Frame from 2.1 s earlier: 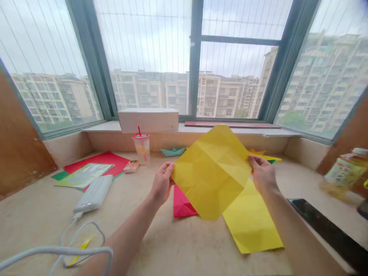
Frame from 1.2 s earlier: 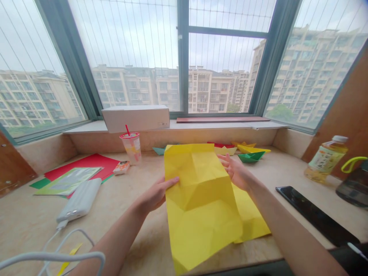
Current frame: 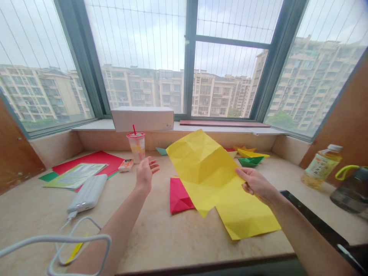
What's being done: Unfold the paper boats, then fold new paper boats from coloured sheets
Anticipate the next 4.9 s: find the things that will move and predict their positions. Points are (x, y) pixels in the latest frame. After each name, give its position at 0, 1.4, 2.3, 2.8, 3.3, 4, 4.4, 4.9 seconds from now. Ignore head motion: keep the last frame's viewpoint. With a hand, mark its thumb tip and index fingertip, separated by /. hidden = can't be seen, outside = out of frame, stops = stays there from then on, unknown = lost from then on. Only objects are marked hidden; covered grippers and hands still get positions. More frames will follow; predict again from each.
creased yellow paper sheet: (202, 169) (235, 199) (244, 194) stops
green origami paper boat: (251, 162) (251, 162) (251, 159) (187, 155) (192, 169) (189, 175) stops
left hand: (148, 158)/(152, 157) (187, 186)/(191, 184) (188, 197)/(194, 191) (182, 172)/(186, 164) (188, 175)/(191, 174) (186, 174)/(186, 169) (185, 170)/(186, 171) (185, 174)/(183, 171)
right hand: (233, 170)/(229, 175) (218, 190)/(218, 180) (233, 161)/(235, 158) (197, 180)/(190, 177) (197, 177)/(196, 171) (195, 182)/(191, 169) (192, 187)/(188, 170) (195, 183)/(191, 168)

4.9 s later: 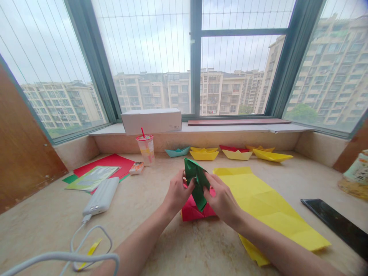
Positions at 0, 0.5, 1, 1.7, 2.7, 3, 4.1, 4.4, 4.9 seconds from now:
green origami paper boat: (197, 183) (198, 175) (204, 181) (205, 167) (221, 185) (218, 191) (215, 166) (205, 165) (203, 154)
left hand: (195, 179)/(193, 174) (194, 177)/(198, 174) (194, 181)/(197, 175) (179, 164)/(179, 158) (180, 168)/(186, 172) (182, 167)/(183, 170) (187, 173)/(188, 170) (185, 171)/(184, 166) (177, 167)/(174, 164)
right hand: (206, 188)/(201, 171) (210, 175)/(211, 166) (209, 181)/(203, 176) (235, 156)/(232, 160) unknown

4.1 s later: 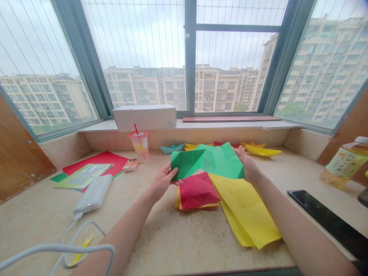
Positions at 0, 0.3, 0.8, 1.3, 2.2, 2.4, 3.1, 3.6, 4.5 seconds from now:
green origami paper boat: (208, 162) (198, 161) (196, 150) (191, 161) (197, 182) (194, 185) (249, 201) (246, 200) (246, 201)
left hand: (181, 169)/(182, 166) (179, 167)/(178, 163) (171, 163)/(168, 160) (165, 160)/(166, 161) (164, 161)/(165, 166) (162, 161)/(162, 167) (194, 187)/(196, 183) unknown
right hand: (237, 147)/(226, 151) (222, 160)/(214, 156) (223, 160)/(218, 157) (224, 167)/(216, 163) (224, 166)/(217, 171) (221, 169)/(214, 173) (288, 215)/(286, 220) (267, 189)/(267, 187) (255, 182)/(258, 187)

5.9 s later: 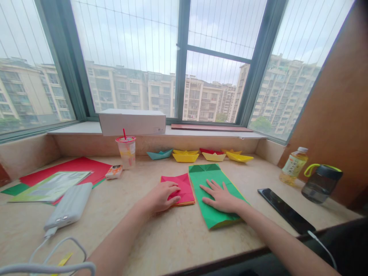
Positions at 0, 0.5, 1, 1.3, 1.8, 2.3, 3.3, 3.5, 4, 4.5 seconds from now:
green origami paper boat: (216, 192) (220, 184) stops
yellow origami paper boat: (239, 157) (237, 155) (232, 153) (199, 148) (180, 173) (182, 181) (174, 179) (177, 178) (183, 171) (185, 184)
left hand: (180, 198)/(182, 192) (184, 196)/(186, 192) (185, 193)/(186, 192) (183, 185)/(181, 169) (178, 176)/(184, 175) (187, 184)/(183, 181) (182, 181)/(182, 181) (183, 180)/(183, 177) (177, 174)/(178, 170) (178, 175)/(180, 174)

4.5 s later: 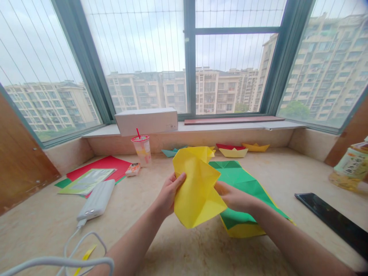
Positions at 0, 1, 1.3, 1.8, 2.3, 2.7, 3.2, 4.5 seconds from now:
yellow origami paper boat: (197, 186) (211, 188) (207, 176) (205, 178) (210, 180) (214, 194) (204, 180) (202, 154)
left hand: (189, 176)/(192, 174) (198, 186)/(203, 185) (190, 175)/(193, 173) (183, 168)/(183, 166) (180, 170)/(181, 166) (178, 167)/(183, 169) (168, 162)/(172, 160) (177, 167)/(178, 172)

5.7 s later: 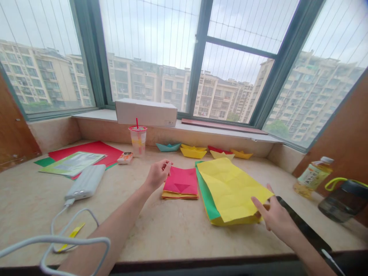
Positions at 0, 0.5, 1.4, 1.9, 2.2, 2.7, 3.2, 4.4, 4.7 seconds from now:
yellow origami paper boat: (233, 189) (227, 189) (225, 190) (223, 193) (222, 193) (230, 192) stops
orange paper boat: (241, 155) (241, 155) (241, 155) (241, 155) (241, 155) (238, 151) (239, 152) (196, 170) (199, 175)
left hand: (172, 164)/(174, 168) (184, 179)/(189, 178) (203, 201)/(203, 200) (205, 206)/(204, 206) unknown
right hand: (255, 197)/(261, 187) (231, 193)/(227, 186) (210, 203)/(208, 191) (213, 177)/(213, 170) (213, 177)/(212, 170) (242, 157)/(239, 157) (244, 156)/(241, 159) (198, 181)/(195, 167) (200, 179)/(199, 168)

